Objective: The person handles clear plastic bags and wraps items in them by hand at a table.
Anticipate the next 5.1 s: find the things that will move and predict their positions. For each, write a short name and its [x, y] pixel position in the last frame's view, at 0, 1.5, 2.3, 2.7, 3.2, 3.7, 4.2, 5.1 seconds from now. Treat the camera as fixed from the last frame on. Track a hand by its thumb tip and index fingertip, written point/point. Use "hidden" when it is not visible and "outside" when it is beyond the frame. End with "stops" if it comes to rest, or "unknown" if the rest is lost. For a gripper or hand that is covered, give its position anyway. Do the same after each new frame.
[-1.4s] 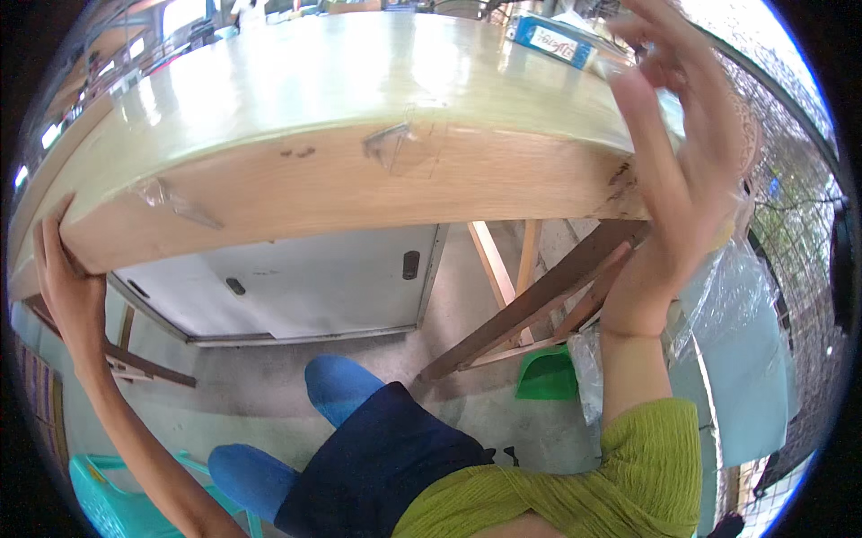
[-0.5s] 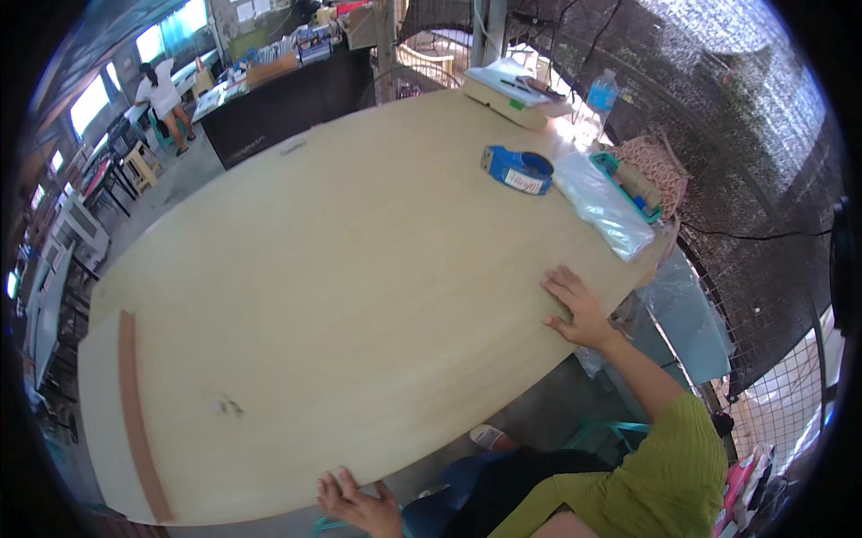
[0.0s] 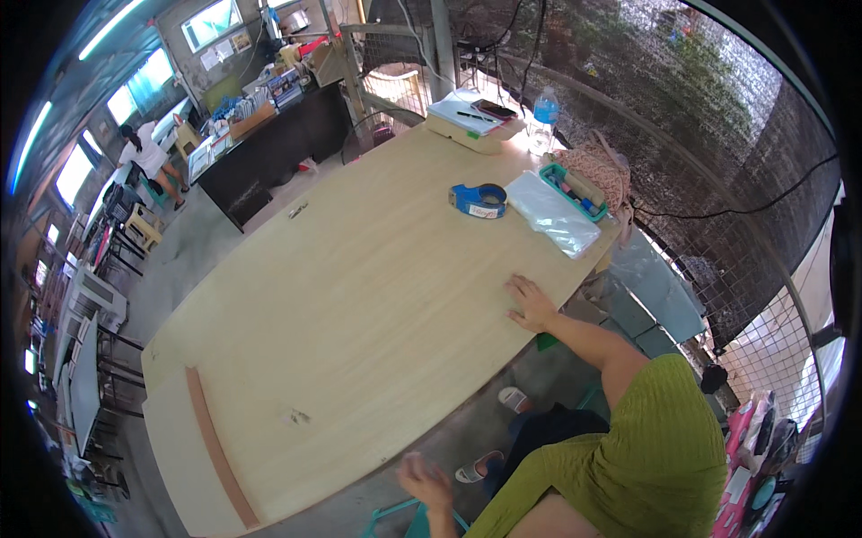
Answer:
teal basket of markers: [574, 192] [577, 184] [455, 168] stops
stack of folded clear plastic bags: hidden hidden hidden [578, 204] [568, 147] [455, 279] [450, 294] [450, 294]
wrinkled clear plastic bag: hidden hidden hidden hidden hidden [599, 149] [599, 149] [531, 155]
left hand: [438, 466]/[415, 454] [578, 262]/[566, 240] [399, 364]/[373, 357] [441, 289]/[419, 278] [474, 268]/[433, 243] [442, 306]/[423, 306] [542, 222]/[517, 197] [495, 198]/[497, 197]
right hand: [509, 313]/[507, 284] [601, 212]/[604, 197] [514, 188]/[504, 165] [550, 191]/[539, 184] [560, 126]/[541, 121] [578, 181]/[587, 159] [605, 190]/[617, 161] [607, 181]/[616, 164]

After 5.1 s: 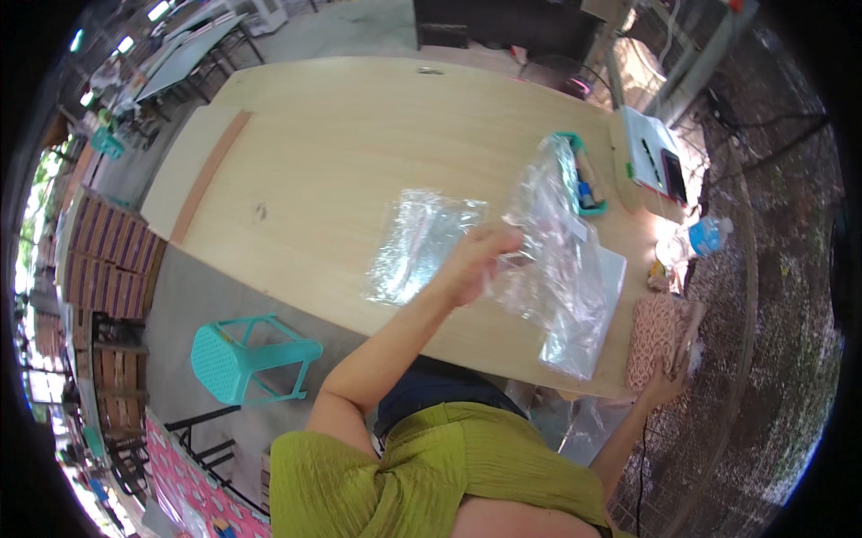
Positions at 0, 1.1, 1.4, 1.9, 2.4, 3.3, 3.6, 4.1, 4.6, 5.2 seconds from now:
wrinkled clear plastic bag: [552, 249] [334, 234] [382, 240] [427, 207] [427, 226] [439, 253] [449, 249] [435, 242] [461, 231] [373, 297]
small white paper label: [576, 229] [370, 232] [388, 238] [414, 248] [436, 256] [456, 277] [468, 278] [461, 291] [492, 267] [460, 279]
left hand: [514, 236]/[528, 238] [318, 223]/[320, 210] [351, 230]/[347, 224] [387, 229]/[385, 206] [389, 283]/[387, 245] [359, 236]/[347, 232] [380, 254]/[375, 258] [364, 228]/[351, 227] [475, 289]/[484, 239] [454, 292]/[462, 272]
right hand: [664, 356]/[689, 358] [438, 227]/[447, 214] [418, 257]/[429, 242] [498, 241]/[501, 245] [514, 246]/[519, 247] [537, 268]/[536, 266] [560, 261]/[565, 255] [454, 240]/[462, 244] [345, 315]/[336, 304] [484, 272]/[496, 272]

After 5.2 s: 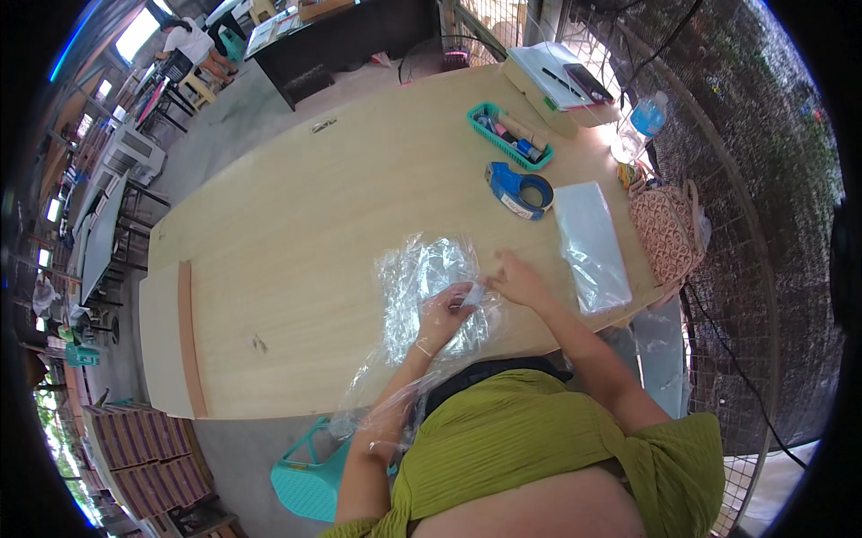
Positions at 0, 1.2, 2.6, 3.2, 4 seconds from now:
wrinkled clear plastic bag: [418, 363] [516, 260] [516, 251] stops
white pack of plastic bags: [591, 246] [591, 246] [604, 245] [620, 247] [620, 247]
crumpled white plastic wad: [703, 229] [703, 229] [703, 229] [691, 215] [608, 306]
left hand: [475, 308]/[470, 287] [468, 316]/[470, 271] [602, 259]/[597, 259] [600, 299]/[594, 282] [599, 324]/[597, 277]
right hand: [488, 275]/[497, 267] [644, 317]/[643, 321] [615, 250]/[630, 242] [695, 222]/[699, 219] [620, 332]/[618, 306]

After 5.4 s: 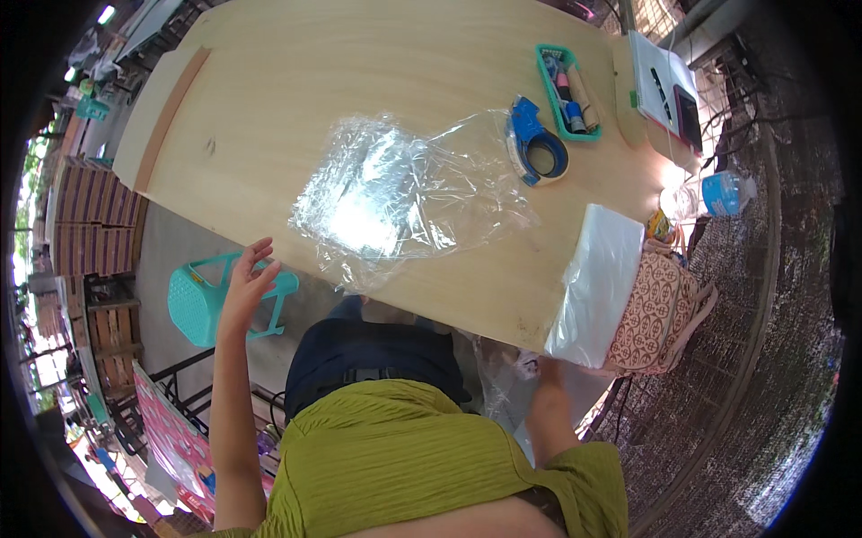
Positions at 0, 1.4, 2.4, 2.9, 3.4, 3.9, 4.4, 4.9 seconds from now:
stack of folded clear plastic bags: [361, 191] [283, 161] [289, 168] stops
wrinkled clear plastic bag: [451, 188] [432, 143] [349, 148] [348, 158] [389, 64] [408, 59] [400, 68] [400, 65]
left hand: [277, 264]/[269, 241] [254, 163]/[226, 154] [289, 123]/[291, 114] [265, 159]/[269, 164] [312, 91]/[296, 80] [368, 90]/[367, 64] [363, 94]/[360, 66] [348, 66]/[346, 44]
right hand: [528, 360]/[530, 355] [460, 179]/[446, 158] [483, 165]/[485, 163] [477, 168]/[481, 174] [519, 74]/[518, 68] [361, 99]/[369, 73] [506, 135]/[524, 101] [344, 64]/[348, 42]

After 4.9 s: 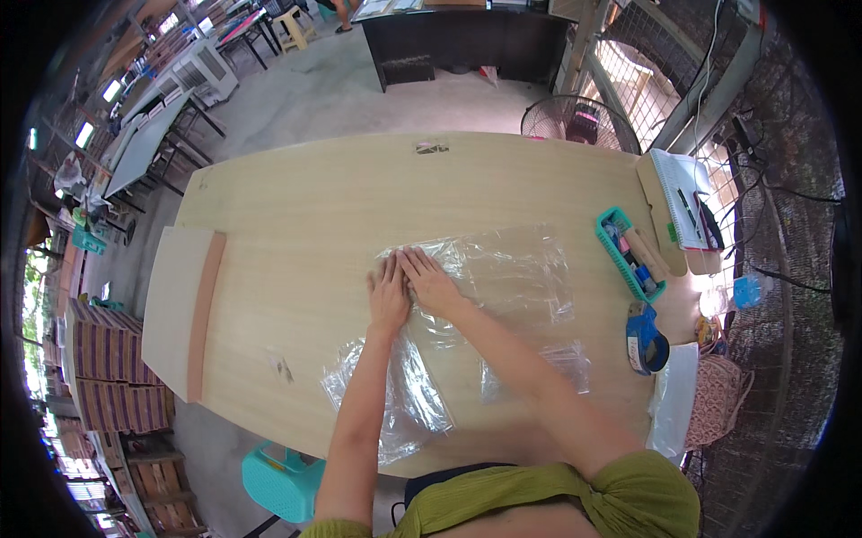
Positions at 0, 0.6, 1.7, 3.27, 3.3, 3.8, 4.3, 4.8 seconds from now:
creased clear plastic bag: [536, 371] [536, 371] [503, 388] [499, 350] [498, 337] [480, 281] [468, 288] [468, 288]
left hand: [411, 281]/[399, 254] [440, 284]/[419, 254] [515, 406]/[510, 382] [364, 342]/[357, 336] [364, 336]/[356, 329] [400, 339]/[383, 324] [398, 343]/[388, 320] [425, 291]/[414, 265]
right hand: [411, 283]/[405, 255] [459, 301]/[471, 266] [525, 435]/[530, 425] [626, 302]/[622, 299] [623, 293]/[619, 290] [578, 238]/[575, 237] [563, 247]/[562, 244] [570, 250]/[571, 241]

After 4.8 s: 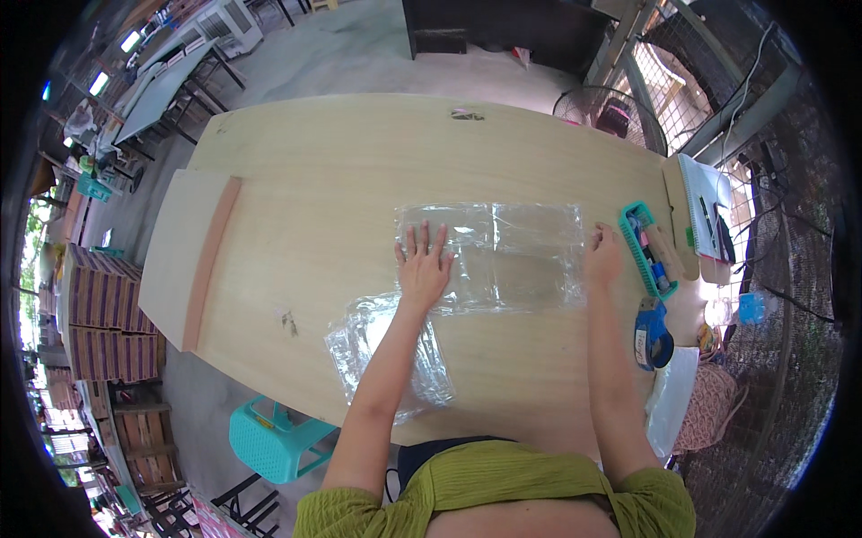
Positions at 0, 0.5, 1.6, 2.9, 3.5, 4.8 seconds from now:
stack of folded clear plastic bags: [388, 355] [388, 355] [388, 355] [387, 363] [385, 378] [307, 370]
creased clear plastic bag: [492, 257] [511, 247] [498, 260] [539, 349] stops
creased clear plastic bag: hidden hidden hidden hidden [501, 367] [536, 392]
left hand: [449, 254]/[441, 226] [438, 241]/[432, 215] [449, 282]/[427, 252] [359, 379]/[348, 380] [446, 385]/[437, 364] [429, 360]/[433, 360]
right hand: [596, 236]/[598, 227] [440, 246]/[449, 210] [569, 281]/[597, 259] [601, 329]/[624, 310] [513, 358]/[511, 342] [647, 366]/[646, 345]

